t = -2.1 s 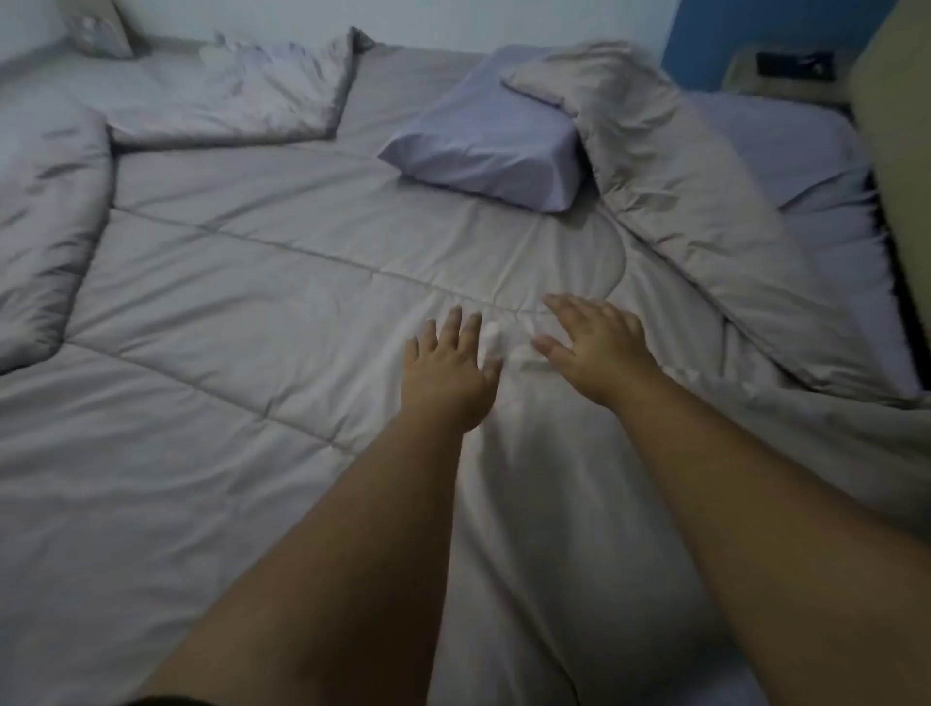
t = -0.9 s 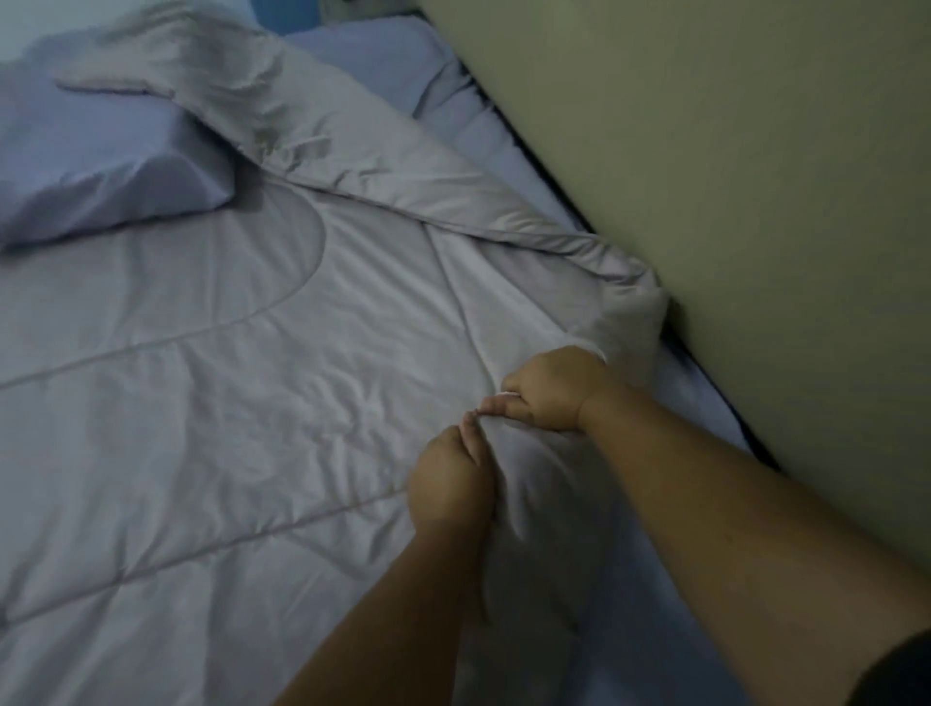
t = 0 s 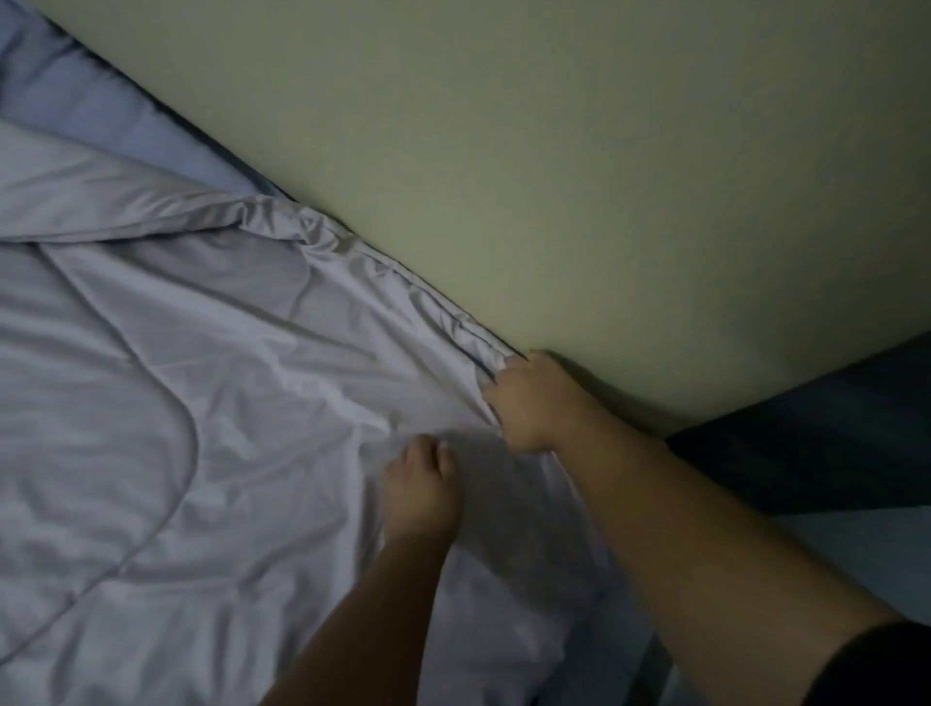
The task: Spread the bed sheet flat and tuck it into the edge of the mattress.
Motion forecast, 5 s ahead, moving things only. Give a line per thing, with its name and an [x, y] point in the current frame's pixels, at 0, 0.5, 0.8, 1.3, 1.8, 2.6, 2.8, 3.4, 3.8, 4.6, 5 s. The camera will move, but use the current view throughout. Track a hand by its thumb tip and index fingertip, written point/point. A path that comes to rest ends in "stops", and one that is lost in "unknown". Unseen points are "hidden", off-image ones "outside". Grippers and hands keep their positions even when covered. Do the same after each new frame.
grey quilted comforter: [233, 437] [272, 403] [227, 373] [180, 337] [186, 350] [253, 561] [215, 559] [35, 484] [35, 484] hidden hidden
left hand: [439, 438]/[436, 448] [411, 383]/[373, 349] [353, 334]/[315, 310] [299, 297]/[264, 274] [332, 315]/[301, 287] [419, 577]/[412, 502] [415, 586]/[411, 510] outside unknown
right hand: [487, 416]/[485, 395] [423, 374]/[423, 340] [357, 333]/[366, 298] [298, 274]/[294, 230] [368, 323]/[384, 296] [476, 523]/[525, 485] [507, 525]/[564, 500] outside unknown

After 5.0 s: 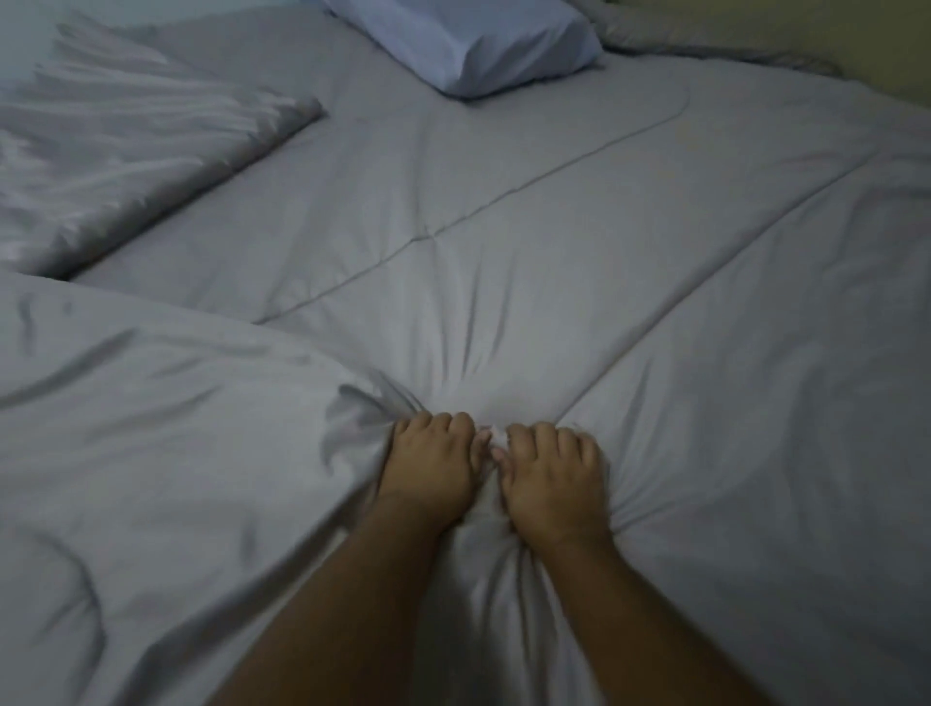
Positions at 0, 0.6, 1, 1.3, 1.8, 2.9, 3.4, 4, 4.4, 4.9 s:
grey quilted comforter: [495, 277] [275, 567] hidden outside outside [562, 281] [562, 281] [324, 134] [286, 140] [58, 110]
left hand: [475, 444]/[452, 466] outside unknown
right hand: [496, 448]/[517, 446] outside unknown

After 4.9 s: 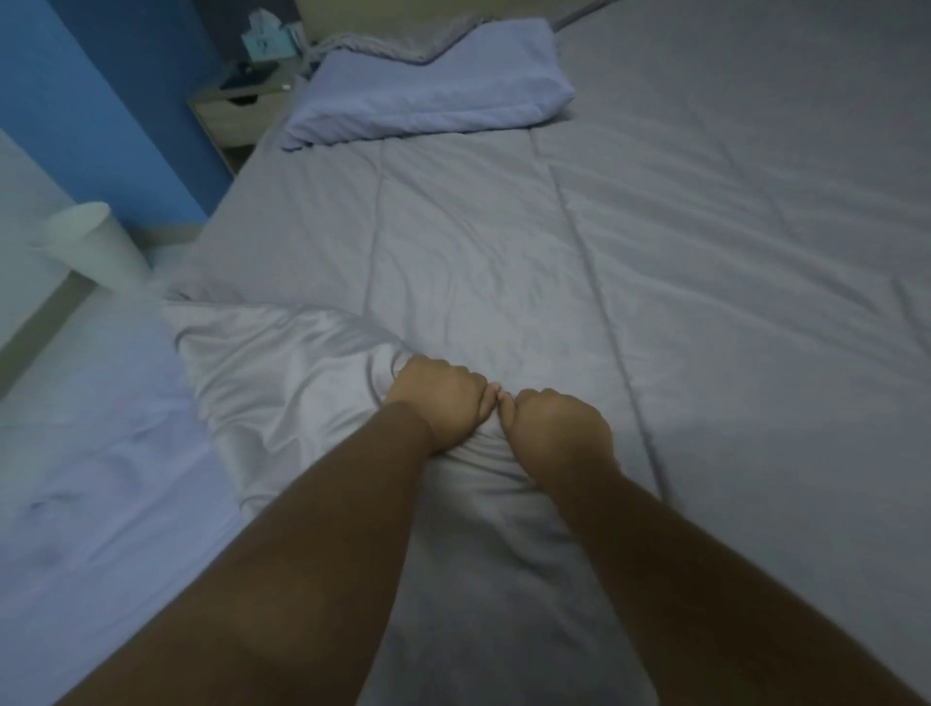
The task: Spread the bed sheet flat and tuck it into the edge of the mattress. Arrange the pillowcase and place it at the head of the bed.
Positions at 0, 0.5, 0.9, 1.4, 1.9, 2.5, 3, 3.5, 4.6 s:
grey quilted comforter: [611, 262] [418, 450] [220, 496] [267, 463] [192, 354] [642, 329] [642, 329] [642, 329] outside
left hand: [497, 382]/[474, 387] [199, 614]/[202, 592] outside [92, 536]/[101, 486] [31, 460]/[49, 462] [127, 258]/[145, 259] [207, 118]/[221, 126] [334, 30]/[349, 23] [401, 14]/[397, 23]
right hand: [510, 393]/[530, 433] [213, 612]/[235, 645] outside [136, 542]/[181, 493] [74, 463]/[123, 446] [141, 263]/[168, 269] [215, 113]/[234, 128] [341, 29]/[358, 39] [404, 18]/[400, 34]

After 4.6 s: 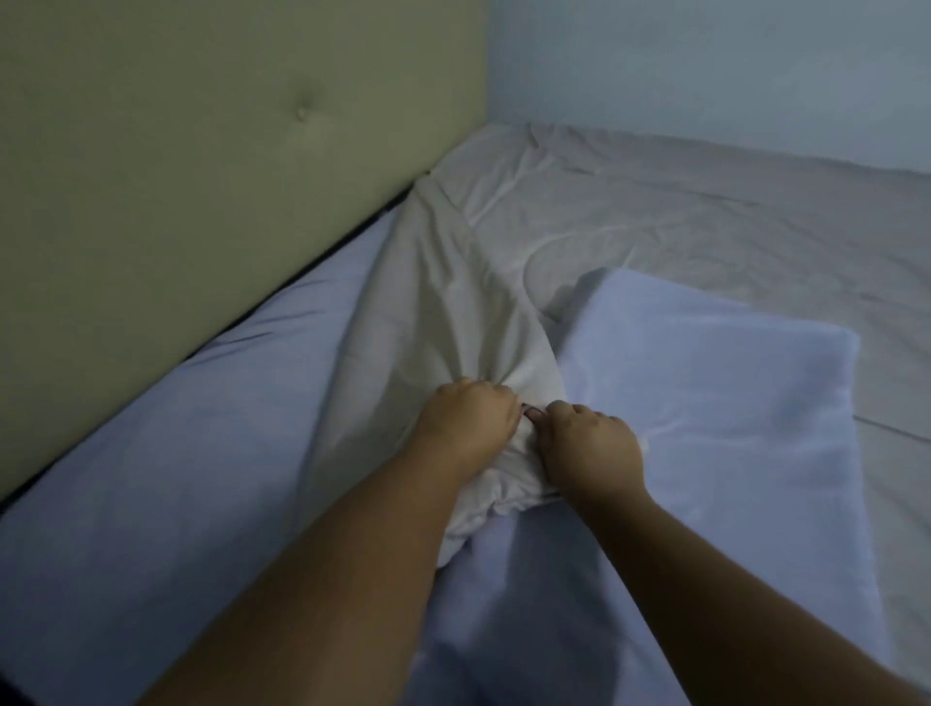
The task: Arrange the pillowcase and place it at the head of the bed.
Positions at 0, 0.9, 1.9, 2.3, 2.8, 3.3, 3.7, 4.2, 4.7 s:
grey quilted comforter: [713, 247] [337, 402] [331, 390] [319, 395] [347, 381] [922, 471] stops
left hand: [506, 410]/[480, 427] [194, 472]/[193, 433] [139, 425]/[131, 393] [146, 431]/[143, 401] [148, 441]/[146, 414] [215, 446]/[227, 402] outside unknown
right hand: [539, 415]/[562, 447] [199, 503]/[227, 463] [199, 429]/[233, 389] [192, 429]/[225, 394] [158, 454]/[195, 418] [208, 443]/[288, 428] outside unknown

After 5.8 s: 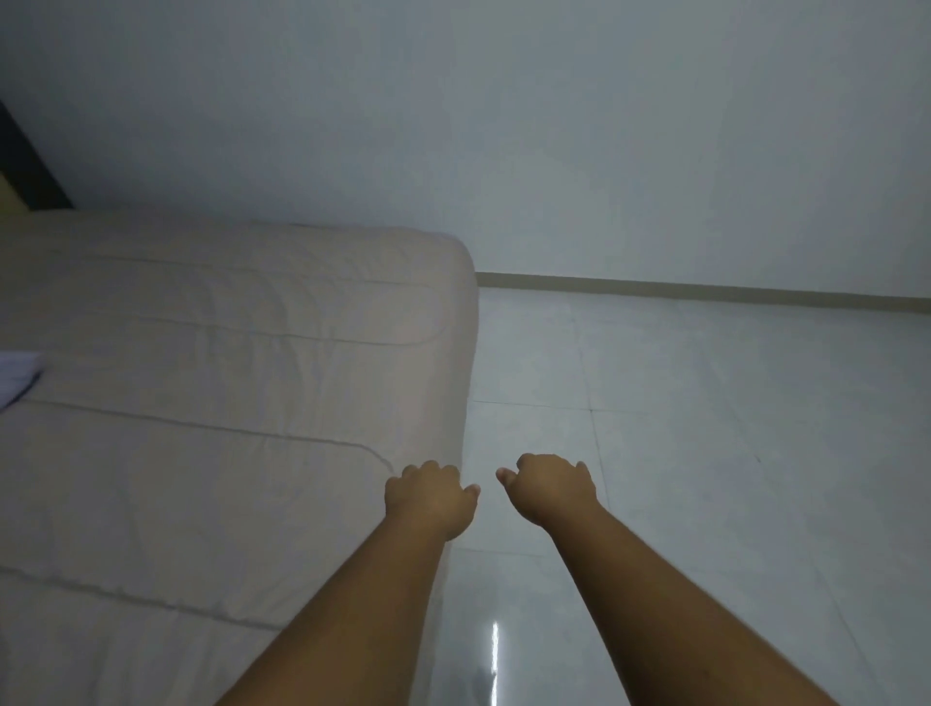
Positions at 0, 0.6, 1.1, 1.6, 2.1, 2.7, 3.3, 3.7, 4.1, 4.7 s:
left hand: [475, 480]/[450, 470] [542, 248]/[522, 254] [512, 182]/[497, 190] [478, 146]/[466, 156] [418, 127]/[408, 136] [356, 130]/[349, 142] [227, 122]/[222, 134] [138, 125]/[134, 139] [54, 141]/[48, 155] outside
right hand: [503, 461]/[523, 469] [561, 244]/[570, 257] [519, 178]/[525, 190] [483, 141]/[489, 151] [422, 121]/[426, 130] [358, 124]/[359, 133] [228, 119]/[231, 128] [137, 124]/[142, 134] [45, 135]/[52, 146] outside

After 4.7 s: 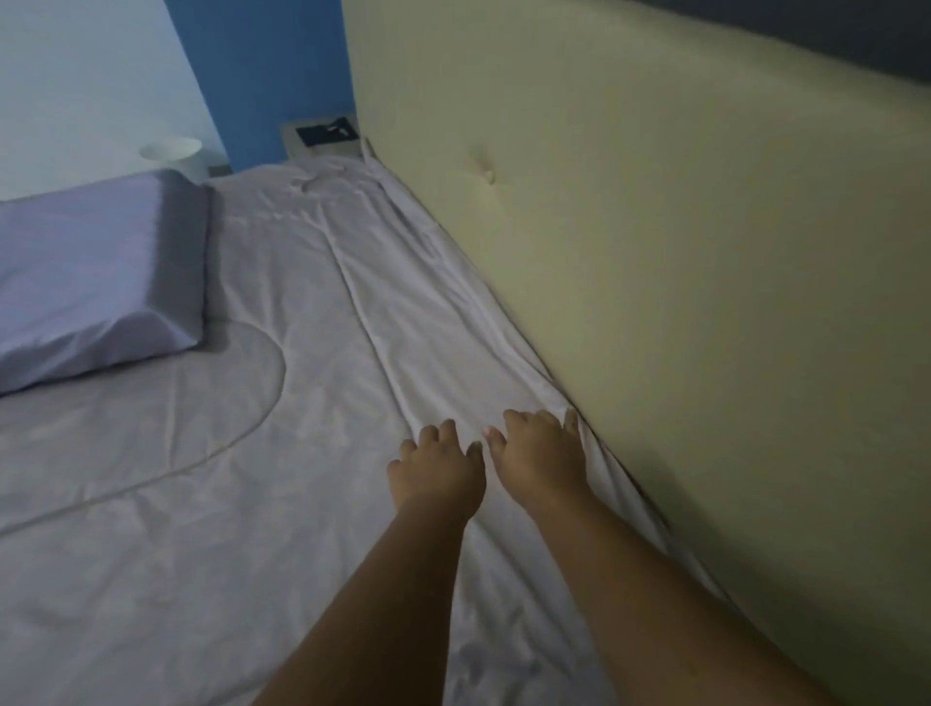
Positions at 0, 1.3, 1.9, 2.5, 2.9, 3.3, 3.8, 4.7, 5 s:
grey quilted comforter: [247, 466] [414, 480] [447, 536] [451, 620] [458, 637] [293, 443] stops
left hand: [475, 434]/[446, 415] [519, 545]/[500, 493] [563, 588]/[541, 534] outside/[581, 682] outside outside outside unknown
right hand: [492, 422]/[510, 420] [596, 562]/[613, 513] [596, 574]/[615, 537] outside outside outside outside unknown

